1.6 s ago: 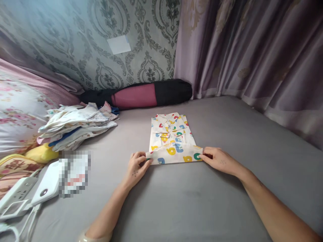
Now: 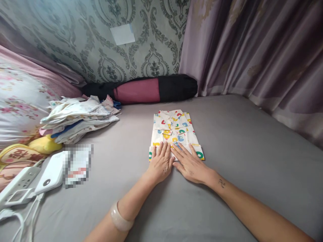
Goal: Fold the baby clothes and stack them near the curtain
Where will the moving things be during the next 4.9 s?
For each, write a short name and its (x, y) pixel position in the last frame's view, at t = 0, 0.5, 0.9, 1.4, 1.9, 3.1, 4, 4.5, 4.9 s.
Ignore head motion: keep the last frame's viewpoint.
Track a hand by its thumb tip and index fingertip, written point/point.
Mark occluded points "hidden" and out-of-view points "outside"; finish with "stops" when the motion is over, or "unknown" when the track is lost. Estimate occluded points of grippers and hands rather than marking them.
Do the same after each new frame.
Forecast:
white baby shirt with colorful letters: (175, 136) (175, 136) (175, 136) (175, 136) (175, 136) (174, 135) (180, 150) (177, 140) (178, 138)
left hand: (173, 158)/(171, 145) (171, 157)/(170, 144) (168, 155)/(166, 144) (164, 155)/(160, 143) (164, 157)/(162, 144) (157, 156)/(165, 150) (155, 162)/(156, 162) (155, 131)/(156, 134) (157, 127)/(157, 129)

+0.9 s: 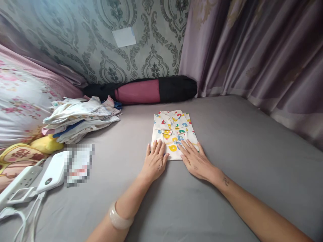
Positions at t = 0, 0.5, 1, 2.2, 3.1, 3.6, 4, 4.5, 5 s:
white baby shirt with colorful letters: (175, 136) (175, 136) (175, 136) (174, 134) (180, 149) (177, 139) stops
left hand: (168, 155)/(166, 144) (164, 155)/(160, 143) (164, 156)/(162, 144) (157, 155)/(165, 150) (155, 160)/(157, 160) (155, 131)/(156, 134) (157, 127)/(157, 129) (157, 128)/(155, 130) (156, 127)/(153, 129)
right hand: (182, 156)/(177, 145) (190, 152)/(187, 141) (191, 152)/(188, 141) (200, 152)/(188, 145) (209, 160)/(208, 164) (195, 132)/(195, 137) (194, 128)/(193, 129) (195, 128)/(195, 129) (195, 127)/(196, 127)

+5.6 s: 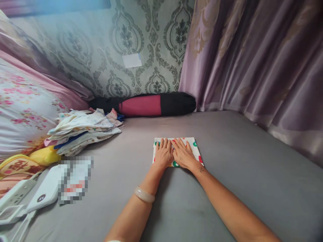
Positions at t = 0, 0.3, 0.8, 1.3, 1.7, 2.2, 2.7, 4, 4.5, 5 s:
left hand: (172, 148)/(170, 141) (172, 148)/(170, 141) (171, 147)/(165, 140) (168, 147)/(162, 140) (166, 147)/(162, 140) (177, 149)/(173, 141) (177, 152)/(172, 144) (153, 139)/(155, 137) (149, 140)/(151, 137) (146, 141)/(148, 138)
right hand: (175, 151)/(172, 141) (175, 151)/(172, 141) (175, 147)/(179, 139) (183, 146)/(187, 139) (187, 146)/(190, 139) (181, 149)/(181, 140) (179, 150)/(179, 142) (166, 148)/(169, 141) (159, 148)/(162, 140) (157, 148)/(160, 140)

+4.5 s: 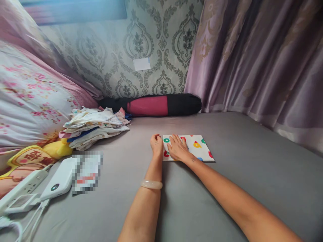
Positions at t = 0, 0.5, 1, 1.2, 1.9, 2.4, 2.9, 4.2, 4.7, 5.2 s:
left hand: (158, 137)/(160, 134) (155, 138)/(157, 135) (155, 138)/(156, 135) (155, 138)/(156, 135) (168, 138)/(170, 135) (177, 144)/(176, 141) (182, 145)/(179, 140) (177, 143)/(172, 138) (175, 139)/(172, 136) (172, 138)/(172, 137)
right hand: (169, 144)/(171, 137) (167, 143)/(168, 137) (163, 143)/(164, 137) (162, 147)/(162, 139) (176, 145)/(176, 137) (180, 146)/(179, 139) (187, 144)/(185, 137) (195, 142)/(197, 137) (196, 139)/(194, 135) (197, 139)/(192, 137)

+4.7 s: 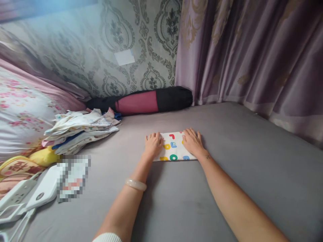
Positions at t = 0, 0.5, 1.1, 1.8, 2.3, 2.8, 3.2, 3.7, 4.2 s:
white baby shirt with colorful letters: (174, 147) (173, 147) (176, 144) (175, 124) (172, 141) (172, 146) stops
left hand: (162, 138)/(160, 134) (160, 136)/(161, 135) (163, 131)/(162, 129) (156, 115)/(159, 112) (152, 149)/(163, 146) (161, 145)/(162, 142) (168, 141)/(167, 133) stops
right hand: (184, 136)/(184, 131) (185, 136)/(181, 133) (187, 132)/(182, 123) (193, 119)/(188, 117) (192, 147)/(184, 147) (177, 136)/(176, 137) (171, 141)/(170, 132) stops

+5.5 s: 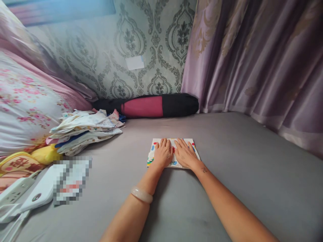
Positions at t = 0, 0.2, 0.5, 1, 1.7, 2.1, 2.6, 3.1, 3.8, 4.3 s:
left hand: (172, 147)/(169, 141) (170, 147)/(166, 140) (170, 147)/(166, 141) (164, 145)/(159, 140) (161, 146)/(157, 141) (160, 143)/(159, 139) (166, 148)/(161, 141) (159, 144)/(159, 138) (150, 144)/(152, 138) (145, 145)/(147, 137)
right hand: (176, 149)/(175, 141) (178, 149)/(178, 141) (178, 149)/(178, 141) (182, 147)/(185, 140) unknown

